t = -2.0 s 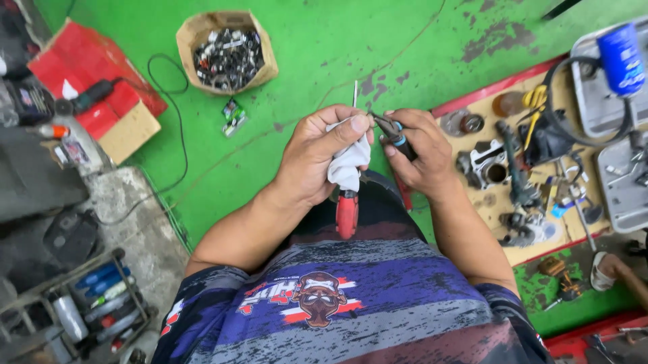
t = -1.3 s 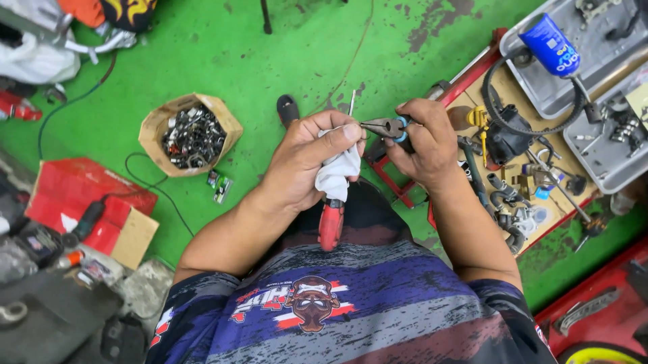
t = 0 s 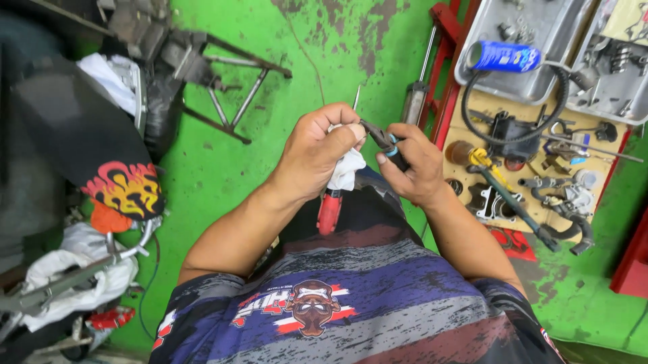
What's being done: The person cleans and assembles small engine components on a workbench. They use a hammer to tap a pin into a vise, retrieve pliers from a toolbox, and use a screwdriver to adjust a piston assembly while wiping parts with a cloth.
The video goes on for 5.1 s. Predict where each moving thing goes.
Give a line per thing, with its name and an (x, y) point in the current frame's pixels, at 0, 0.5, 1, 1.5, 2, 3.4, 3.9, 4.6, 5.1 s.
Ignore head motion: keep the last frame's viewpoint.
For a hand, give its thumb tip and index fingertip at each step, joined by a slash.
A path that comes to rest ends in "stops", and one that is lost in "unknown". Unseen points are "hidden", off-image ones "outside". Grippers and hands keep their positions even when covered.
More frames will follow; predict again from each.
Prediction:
red-handled screwdriver: (331, 200) (391, 120) (403, 41) outside outside outside outside stops
white cloth: (345, 167) (449, 55) outside outside outside outside outside outside outside
teal-handled needle-nose pliers: (386, 144) (452, 75) (510, 37) outside outside outside stops
left hand: (361, 133)/(363, 140) (475, 10)/(470, 24) outside outside outside outside outside outside outside
right hand: (379, 153)/(395, 157) (478, 55)/(487, 61) outside/(531, 0) outside outside outside outside (567, 189)/(571, 192) (492, 213)/(484, 220)

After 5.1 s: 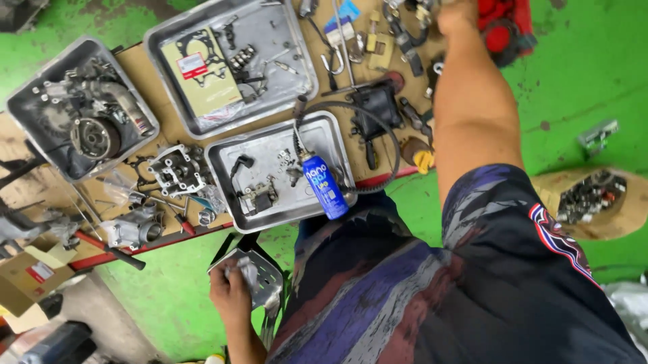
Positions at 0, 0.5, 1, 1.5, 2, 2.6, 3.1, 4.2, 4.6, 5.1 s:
white cloth: (246, 273) (266, 296) (282, 314) (233, 272) (118, 345) outside outside outside outside outside
carbon-stained piston: hidden hidden (436, 1) (347, 129) (148, 300) (89, 345) (103, 344) outside outside outside
left hand: (233, 273)/(236, 265) (279, 321)/(279, 324) (268, 309)/(273, 303) (233, 281)/(233, 268) (150, 350)/(92, 326) outside/(74, 344) outside outside outside outside
right hand: (434, 12)/(446, 12) (420, 15)/outside (430, 20)/outside (352, 152)/(350, 114) (153, 318)/(163, 289) (86, 347)/(101, 324) (103, 335)/(97, 348) outside outside/(94, 363) outside/(100, 358)

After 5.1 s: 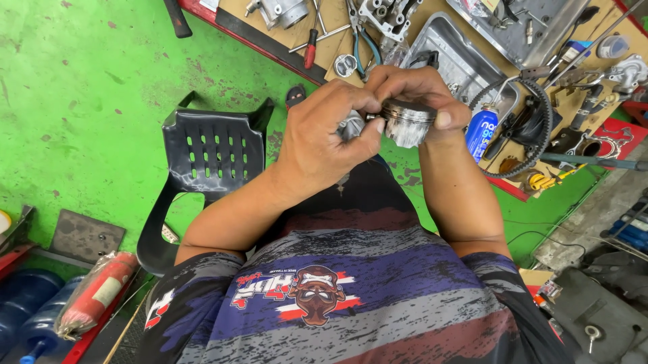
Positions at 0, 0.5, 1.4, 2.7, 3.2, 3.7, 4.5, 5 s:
red-handled screwdriver: (311, 43) (311, 43) (311, 44) (478, 119) (518, 164) (511, 193) (511, 199) (498, 200)
white cloth: (350, 125) (326, 126) (262, 124) (467, 155) (484, 205) (495, 193) (496, 202) (503, 198)
carbon-stained piston: (407, 121) (335, 81) (229, 79) (471, 100) (514, 163) (508, 145) (514, 159) (519, 161)
left hand: (376, 119)/(374, 107) (343, 101)/(346, 68) (205, 90)/(241, 59) (479, 147)/(491, 63) (516, 193)/(542, 142) (508, 167)/(525, 124) (516, 178)/(531, 141) (519, 175)/(529, 143)
right hand: (438, 116)/(378, 104) (333, 102)/(341, 77) (298, 60)/(309, 44) (462, 127)/(465, 123) (523, 185)/(527, 169) (542, 241)/(556, 214) (529, 244)/(543, 209) (514, 234)/(529, 210)

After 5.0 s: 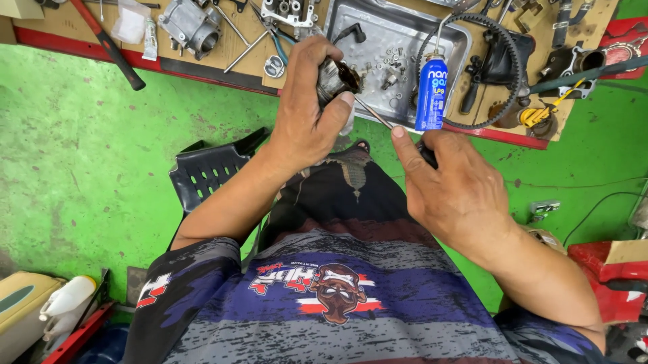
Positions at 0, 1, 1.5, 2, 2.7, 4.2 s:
red-handled screwdriver: (407, 140) (408, 132) (401, 134) (389, 134) (394, 132) (388, 134)
white cloth: (345, 123) (358, 124) (366, 121) hidden hidden hidden
carbon-stained piston: (338, 81) (354, 80) (353, 81) (350, 85) (361, 92) (367, 103)
left hand: (344, 94)/(338, 59) (351, 97)/(357, 58) (367, 99)/(352, 54) (362, 100)/(351, 63) (373, 109)/(365, 64) (384, 114)/(377, 76)
right hand: (417, 167)/(395, 131) (418, 162)/(414, 125) (417, 170)/(408, 132) (409, 177)/(396, 140) (413, 171)/(402, 130) (405, 160)/(395, 123)

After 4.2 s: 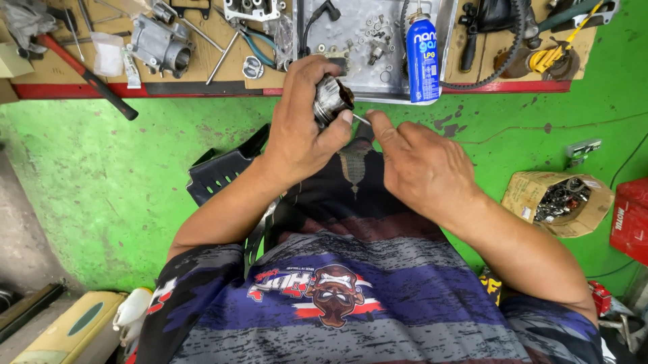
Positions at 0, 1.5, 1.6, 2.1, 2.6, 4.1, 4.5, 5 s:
red-handled screwdriver: (369, 123) (383, 110) (382, 110) (375, 105) (373, 113) (372, 123) (374, 128) (380, 127)
white cloth: hidden hidden hidden (341, 140) hidden (355, 156) (357, 158) (363, 156)
carbon-stained piston: (332, 100) (344, 88) (346, 87) (341, 83) (352, 96) (350, 105) stops
left hand: (350, 110)/(338, 68) (364, 108)/(344, 59) (363, 107)/(343, 61) (354, 103)/(342, 61) (362, 115)/(356, 69) (363, 118)/(356, 80) (362, 123)/(359, 84) (369, 121)/(362, 87)
right hand: (392, 147)/(374, 110) (409, 145)/(391, 99) (409, 146)/(392, 99) (404, 136)/(382, 100) (401, 137)/(380, 102) (402, 135)/(377, 114) (396, 134)/(378, 117) (386, 133)/(386, 122)

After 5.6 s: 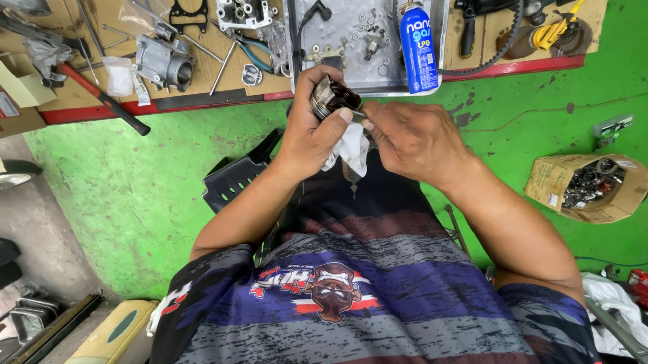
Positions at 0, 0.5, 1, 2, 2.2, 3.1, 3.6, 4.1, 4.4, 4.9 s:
red-handled screwdriver: (364, 116) (368, 111) (397, 111) (360, 90) (402, 90) hidden hidden hidden hidden (340, 138)
white cloth: (350, 149) (342, 144) (344, 139) (340, 132) (330, 132) outside outside (441, 92) (391, 157) (264, 173)
carbon-stained piston: (334, 99) (334, 95) (336, 92) (321, 85) (312, 89) outside outside hidden hidden hidden
small wire circlip: hidden hidden hidden hidden hidden hidden hidden hidden (426, 105) (272, 117)
left hand: (348, 109)/(339, 78) (330, 109)/(338, 74) (334, 102)/(338, 72) (321, 76)/(321, 62) (314, 89)/(312, 66) outside outside (489, 43)/(482, 44) (418, 113)/(421, 99) (267, 124)/(270, 117)
right hand: (372, 120)/(366, 106) (391, 128)/(384, 115) (364, 111)/(388, 109) (352, 77)/(355, 95) (393, 64)/(390, 94) (496, 181)/(478, 197) (502, 206)/(486, 217) (538, 97)/(514, 125) (434, 104)/(433, 122) (308, 106)/(303, 101)

